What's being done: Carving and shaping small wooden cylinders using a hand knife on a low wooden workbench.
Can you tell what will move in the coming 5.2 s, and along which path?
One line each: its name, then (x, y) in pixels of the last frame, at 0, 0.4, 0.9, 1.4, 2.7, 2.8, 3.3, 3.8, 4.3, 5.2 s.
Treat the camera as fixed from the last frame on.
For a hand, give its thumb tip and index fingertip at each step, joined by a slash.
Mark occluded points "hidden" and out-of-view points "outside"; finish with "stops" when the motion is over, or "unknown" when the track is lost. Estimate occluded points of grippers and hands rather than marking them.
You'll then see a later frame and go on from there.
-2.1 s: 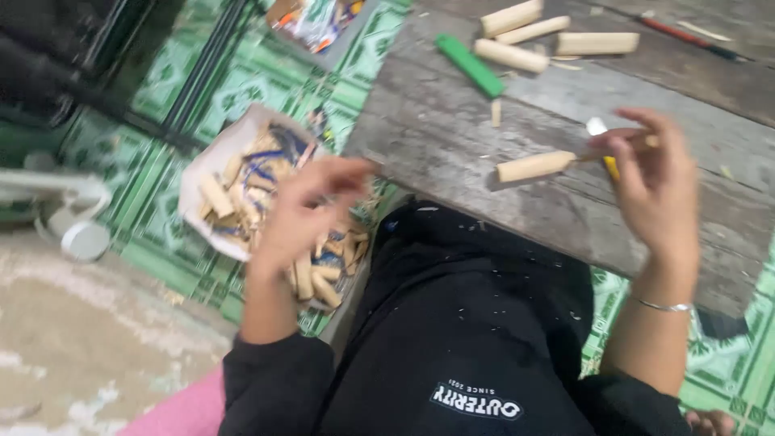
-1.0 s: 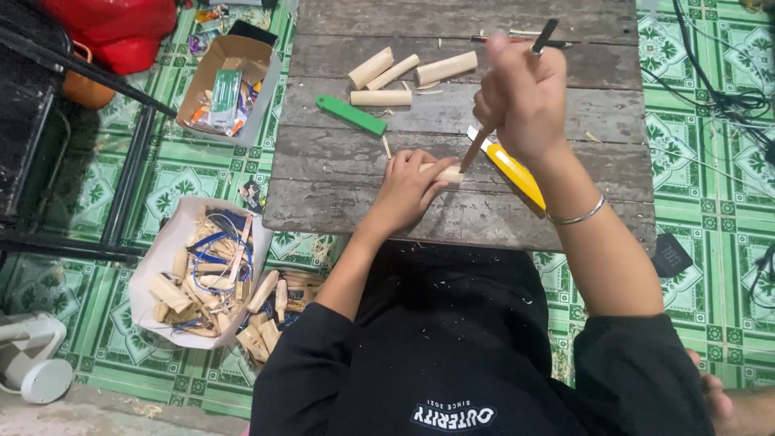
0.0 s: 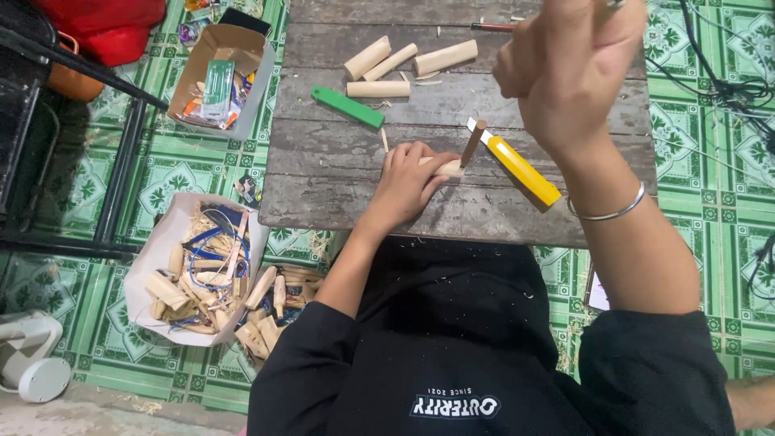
pale wooden cylinder: (438, 167) (440, 169) (438, 164) (439, 167) (424, 175) (420, 175) (414, 175) (443, 179) (432, 180) (420, 176)
chisel with light wooden handle and dark blade: (609, 10) (541, 41) (479, 69) (545, 39) (525, 74) (587, 47) (496, 140) (489, 146) (502, 149) (545, 102)
left hand: (448, 177)/(454, 159) (447, 178)/(456, 161) (446, 177)/(455, 160) (446, 179)/(455, 157) (470, 164)/(479, 156) (475, 162)/(481, 145) (479, 164)/(488, 149) (446, 191)/(453, 169) (473, 178)/(467, 123) (482, 168)/(493, 154)
right hand: outside/(567, 60) outside/(570, 51) (455, 41)/(479, 113) (497, 37)/(514, 102) (491, 56)/(498, 121) (503, 56)/(503, 82) (461, 156)/(494, 161) (482, 124)/(469, 148) (496, 129)/(482, 128) (517, 67)/(514, 132)

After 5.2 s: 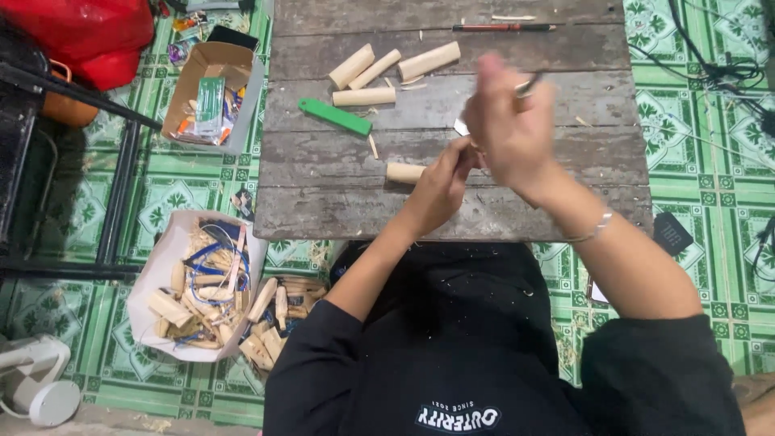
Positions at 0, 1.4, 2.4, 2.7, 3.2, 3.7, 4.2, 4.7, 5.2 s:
pale wooden cylinder: (409, 174) (398, 177) (437, 169) (437, 168) (429, 152) (436, 163) (443, 173) (453, 185) (512, 257)
carving knife with brown wooden handle: hidden hidden (463, 149) (461, 142) (415, 103) (441, 130) (471, 160) (479, 184) (555, 273)
chisel with light wooden handle and dark blade: (522, 93) (489, 108) (508, 122) (503, 104) (526, 105) (538, 112) stops
left hand: (469, 163)/(479, 148) (462, 153)/(468, 140) (455, 179)/(429, 168) (455, 174)/(426, 165) (441, 163)/(428, 146) (444, 173)/(444, 150) (457, 183)/(453, 159) (467, 198)/(463, 176) (506, 254)/(513, 236)
right hand: (491, 60)/(494, 125) (442, 120)/(468, 118) (506, 92)/(479, 125) (490, 78)/(475, 113) (515, 111)/(525, 93) (424, 133)/(440, 172) (528, 95)/(509, 144) (547, 129)/(526, 179) outside/(689, 332)

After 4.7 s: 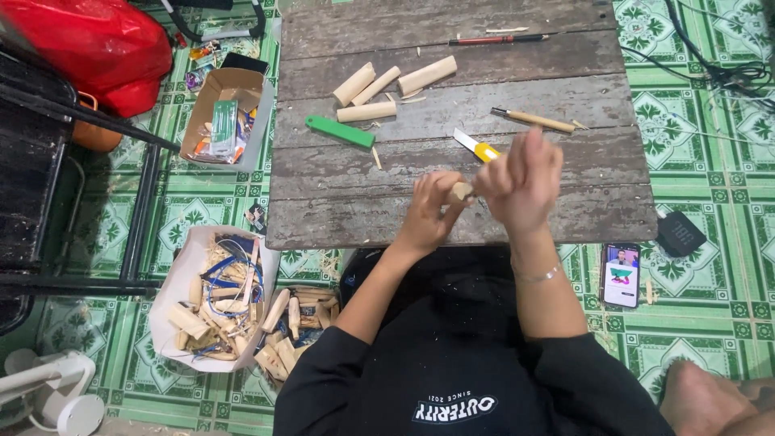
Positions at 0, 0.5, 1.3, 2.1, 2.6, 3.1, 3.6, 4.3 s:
pale wooden cylinder: (458, 193) (514, 255) (393, 239) (429, 214) (429, 214) (430, 214) (420, 215) hidden
carving knife with brown wooden handle: (482, 190) (554, 270) (733, 313) (475, 196) (480, 197) (476, 206) (433, 173) hidden
left hand: (472, 204)/(467, 184) (508, 253)/(514, 235) (426, 242)/(402, 246) (454, 206)/(440, 215) (455, 206)/(440, 214) (455, 208)/(441, 215) (436, 207)/(419, 173) (452, 138)/(467, 166)
right hand: (541, 133)/(526, 182) outside/(680, 313) outside (461, 168)/(473, 217) (464, 167)/(474, 217) (457, 177)/(473, 225) (410, 141)/(432, 195) (419, 159)/(404, 160)

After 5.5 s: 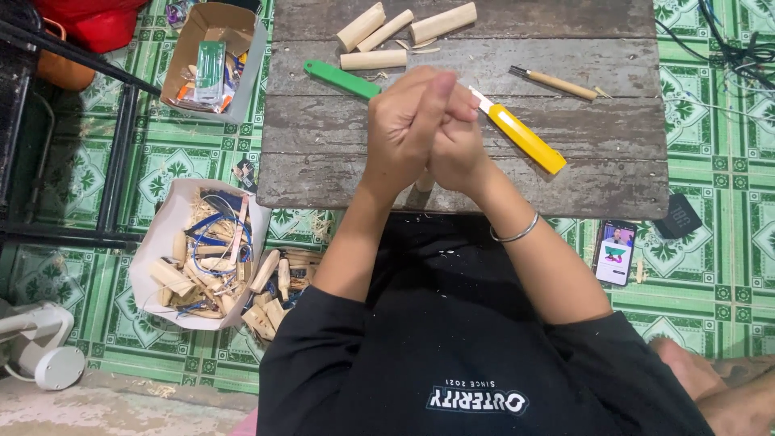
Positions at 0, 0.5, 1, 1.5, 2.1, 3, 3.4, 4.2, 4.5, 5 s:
pale wooden cylinder: (424, 182) (424, 182) (424, 182) (424, 182) (426, 166) stops
carving knife with brown wooden handle: hidden hidden (441, 119) (458, 130) (436, 136) (453, 124) (451, 123) (509, 128) (463, 151) (463, 153)
left hand: (453, 81)/(475, 121) (480, 92)/(494, 130) (415, 163)/(385, 73) (425, 175)/(391, 104) (439, 160)/(431, 155) (447, 162)/(438, 159) (453, 165)/(438, 159) (436, 171)/(425, 127) (435, 176)/(430, 129) (439, 179)/(434, 134)
right hand: (426, 102)/(422, 111) (434, 109)/(431, 121) (411, 87)/(427, 143) (432, 95)/(449, 151) (435, 99)/(425, 117) (432, 84)/(455, 141) (423, 94)/(458, 141) (609, 66)/(573, 122) (534, 108)/(518, 156) (535, 114)/(516, 161)

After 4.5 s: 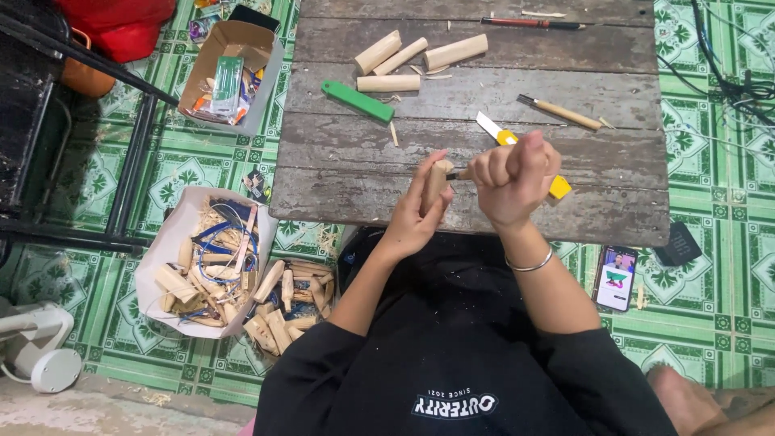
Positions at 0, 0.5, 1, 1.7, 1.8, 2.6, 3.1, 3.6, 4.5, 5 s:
pale wooden cylinder: (436, 185) (437, 186) (440, 186) (454, 177) (455, 177) (458, 177) (458, 171) (457, 171) (449, 204) (453, 186)
carving knife with brown wooden handle: (473, 173) (474, 175) (474, 173) (499, 154) (500, 154) (499, 154) (501, 147) (494, 142) (502, 147) (482, 152)
left hand: (444, 195)/(442, 150) (448, 198)/(446, 155) (455, 196)/(443, 162) (458, 186)/(452, 165) (459, 186)/(451, 165) (460, 188)/(452, 164) (460, 188)/(454, 162) (463, 186)/(455, 160) (477, 163)/(466, 98) (472, 208)/(448, 155)
right hand: (543, 136)/(526, 180) (544, 142)/(524, 185) (540, 141)/(519, 185) (537, 113)/(504, 150) (542, 114)/(507, 149) (536, 116)/(499, 153) (524, 108)/(489, 148) (496, 105)/(488, 154) (501, 115)/(486, 161) (468, 129)/(469, 154)

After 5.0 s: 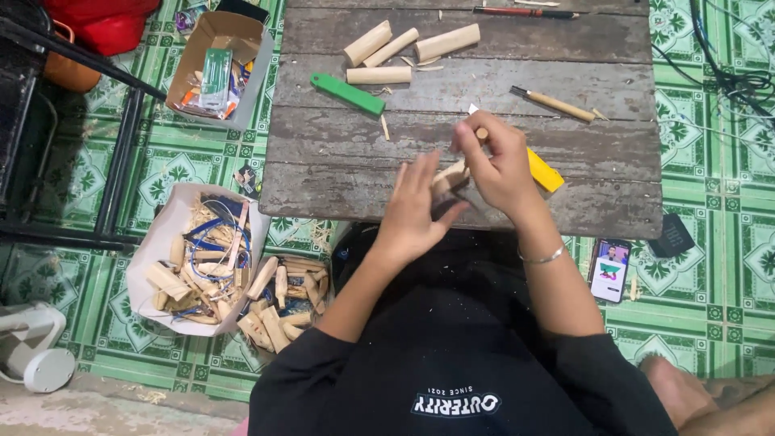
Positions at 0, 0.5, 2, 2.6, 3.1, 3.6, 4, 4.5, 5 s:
pale wooden cylinder: (446, 182) (458, 180) (459, 181) (459, 181) (458, 178) (433, 184) (409, 189) stops
carving knife with brown wooden handle: (475, 148) (504, 165) (497, 171) (506, 167) (499, 159) hidden hidden hidden hidden
left hand: (466, 203)/(441, 151) (459, 193)/(461, 168) (459, 194)/(459, 172) (460, 193)/(460, 170) (457, 193)/(459, 169) (556, 114)/(539, 161) (534, 107)/(529, 153) (536, 109)/(531, 152) (531, 105)/(530, 147)
right hand: (460, 124)/(461, 150) (537, 134)/(501, 165) (568, 131)/(540, 158) (544, 139)/(513, 163) (528, 124)/(495, 156) (522, 125)/(495, 153) (514, 138)/(491, 161) (530, 178)/(511, 193) (504, 136)/(487, 154)

